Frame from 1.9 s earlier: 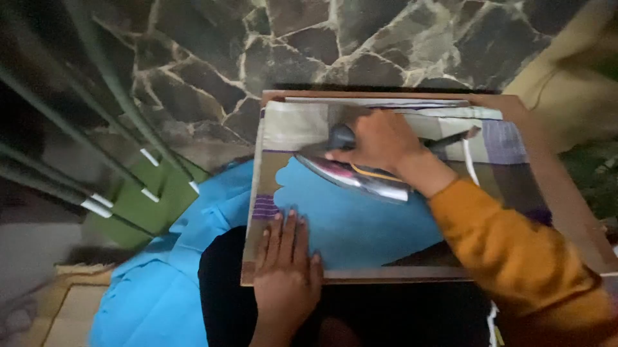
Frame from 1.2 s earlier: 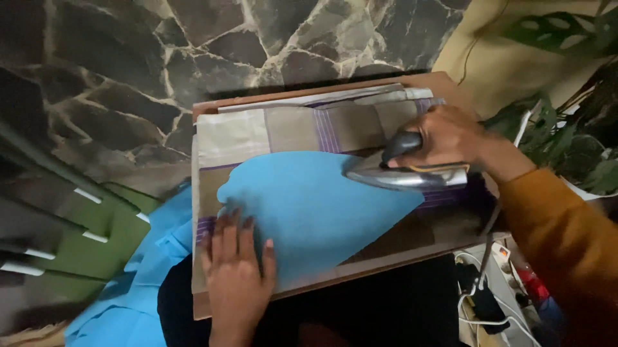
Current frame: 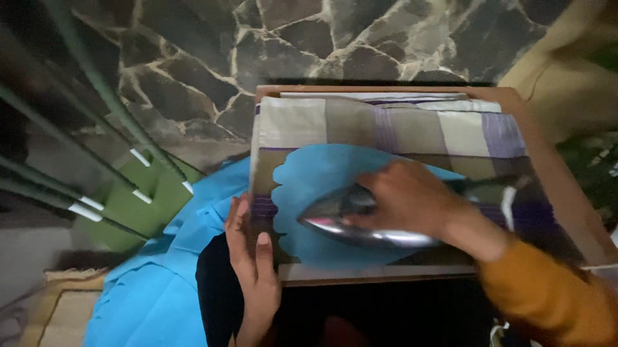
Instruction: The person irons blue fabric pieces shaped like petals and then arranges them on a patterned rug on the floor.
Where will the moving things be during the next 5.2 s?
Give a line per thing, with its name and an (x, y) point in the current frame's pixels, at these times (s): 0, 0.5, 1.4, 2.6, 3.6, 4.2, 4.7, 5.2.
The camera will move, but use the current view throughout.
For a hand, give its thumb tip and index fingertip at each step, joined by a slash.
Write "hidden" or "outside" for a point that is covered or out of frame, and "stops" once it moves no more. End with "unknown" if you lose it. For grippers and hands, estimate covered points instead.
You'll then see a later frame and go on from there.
clothes iron: (377, 216) (330, 202) (364, 233) (383, 235) (446, 222) (330, 176) (373, 189) (388, 178)
left hand: (265, 234)/(249, 201) (260, 238)/(238, 205) (239, 274)/(229, 237) (270, 244)/(253, 209) (314, 269)/(310, 250) (313, 271)/(307, 254) (309, 267)/(309, 258) (331, 228)/(317, 190)
right hand: (356, 219)/(371, 201) (291, 201)/(309, 171) (335, 250)/(349, 221) (359, 243)/(373, 216) (437, 226)/(452, 202) (290, 166)/(322, 150) (345, 179)/(383, 167) (356, 165)/(394, 151)

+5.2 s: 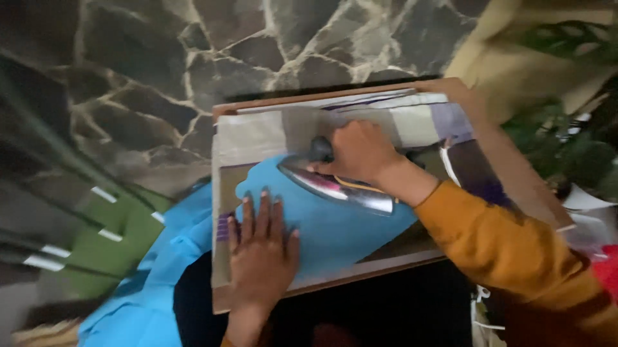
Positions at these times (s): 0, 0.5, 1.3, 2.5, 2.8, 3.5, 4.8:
clothes iron: (346, 176) (418, 174) (341, 209) (386, 206) (341, 171) (398, 131) (408, 124)
blue fabric petal: (323, 214) (323, 214) (323, 214) (323, 214) (323, 214) (323, 214) (336, 137)
left hand: (296, 234)/(276, 199) (294, 232)/(277, 200) (192, 242)/(219, 210) (283, 237)/(264, 204) (285, 242)/(259, 207) (270, 235)/(244, 196) (237, 151)/(240, 131)
right hand: (313, 168)/(347, 149) (400, 173)/(414, 150) (314, 213)/(333, 190) (358, 209)/(375, 188) (311, 165)/(341, 154) (372, 123)/(400, 106) (444, 132)/(444, 125)

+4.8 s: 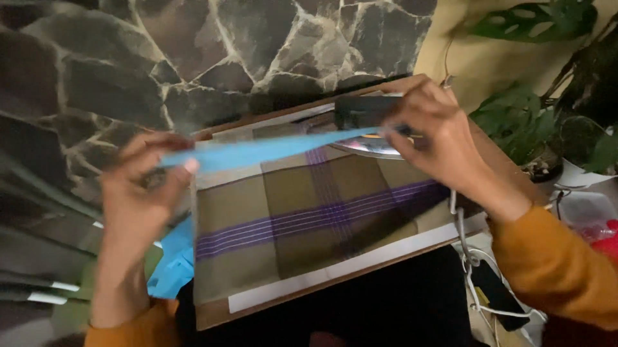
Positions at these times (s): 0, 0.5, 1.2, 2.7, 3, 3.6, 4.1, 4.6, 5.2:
clothes iron: (384, 127) (384, 127) (367, 127) (413, 192) (365, 208) (272, 229) (367, 214) (261, 200) (332, 234)
blue fabric petal: (275, 148) (291, 207) (274, 207) stops
left hand: (194, 171)/(194, 153) (219, 259)/(234, 241) (291, 292)/(281, 267) (241, 290)/(239, 268) (238, 293)/(236, 278) (227, 300)/(229, 283) (251, 293)/(244, 272) (253, 294)/(249, 273) (248, 311)/(240, 298)
right hand: (386, 132)/(384, 126) (382, 208)/(372, 205) (335, 115)/(347, 93) (382, 193)/(390, 179) (328, 219)/(342, 199) (217, 240)/(236, 207) (322, 221)/(340, 201) (205, 210)/(230, 186) (282, 248)/(295, 217)

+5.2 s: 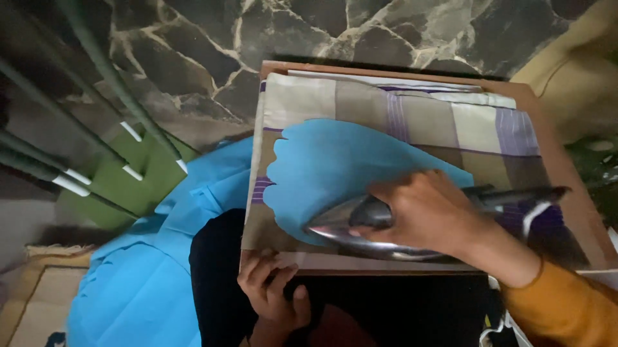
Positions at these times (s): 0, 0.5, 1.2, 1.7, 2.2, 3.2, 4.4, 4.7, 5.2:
clothes iron: (391, 227) (356, 196) (370, 141) (453, 114) (457, 126) (348, 224) (364, 146) (414, 153) (468, 141)
blue fabric petal: (350, 175) (350, 175) (350, 175) (376, 173) (376, 182) (353, 193) stops
left hand: (303, 282)/(295, 266) (314, 275)/(306, 257) (304, 191)/(284, 154) (317, 195)/(300, 148) (299, 219)/(315, 211) (235, 251)/(254, 228) (344, 270)/(344, 234) stops
right hand: (361, 231)/(380, 201) (309, 194)/(346, 173) (332, 136)/(366, 122) (426, 87)/(454, 80) (428, 102)/(452, 89) (318, 240)/(337, 206) (325, 137)/(356, 119) (381, 137)/(413, 123) (437, 120)/(472, 108)

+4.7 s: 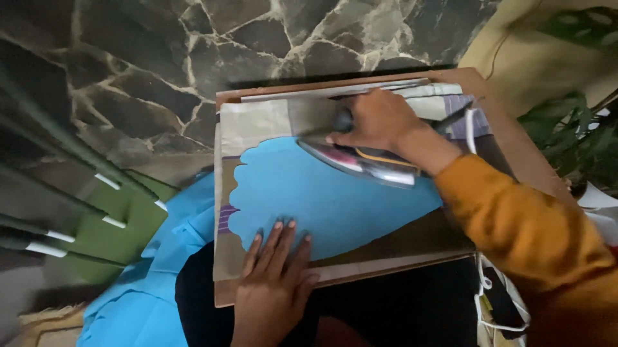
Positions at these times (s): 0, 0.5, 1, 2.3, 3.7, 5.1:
clothes iron: (369, 150) (419, 129) (421, 118) (450, 118) (411, 170) (339, 196)
blue fabric petal: (321, 197) (321, 197) (321, 197) (315, 109) (325, 193) (325, 193)
left hand: (315, 274)/(308, 239) (316, 275)/(311, 241) (248, 221)/(245, 201) (256, 105)/(256, 91) (267, 270)/(268, 258) (317, 269)/(307, 241)
right hand: (334, 141)/(363, 122) (386, 115)/(417, 98) (388, 105)/(423, 87) (454, 91)/(442, 72) (395, 167)/(410, 142) (313, 198)/(331, 172)

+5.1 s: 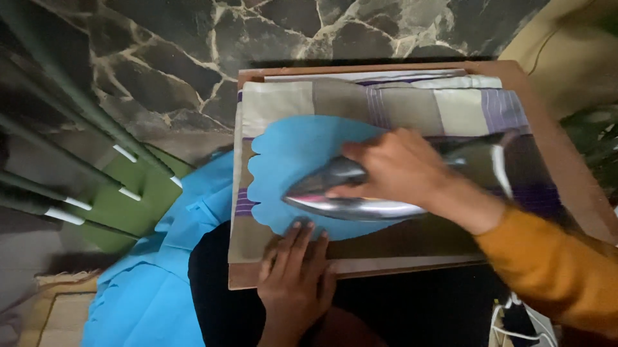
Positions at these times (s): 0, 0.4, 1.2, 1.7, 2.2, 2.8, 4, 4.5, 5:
clothes iron: (362, 189) (330, 175) (328, 130) (405, 129) (466, 116) (471, 135) (463, 141) (393, 164) (409, 195)
blue fabric petal: (328, 166) (328, 166) (328, 166) (328, 166) (328, 166) (328, 166) (359, 183) (367, 196) (357, 180)
left hand: (333, 262)/(325, 233) (336, 269)/(328, 240) (339, 273)/(327, 240) (337, 276)/(329, 241) (307, 256)/(309, 233) (294, 137)/(282, 115) (273, 134)/(256, 120) (261, 142)/(255, 114) (268, 143)/(239, 126)
right hand: (334, 189)/(354, 164) (298, 172)/(310, 152) (291, 124)/(325, 100) (373, 114)/(394, 84) (436, 102)/(471, 77) (425, 122)/(459, 109) (431, 132)/(458, 118) (358, 164)/(379, 143) (384, 202)/(403, 183)

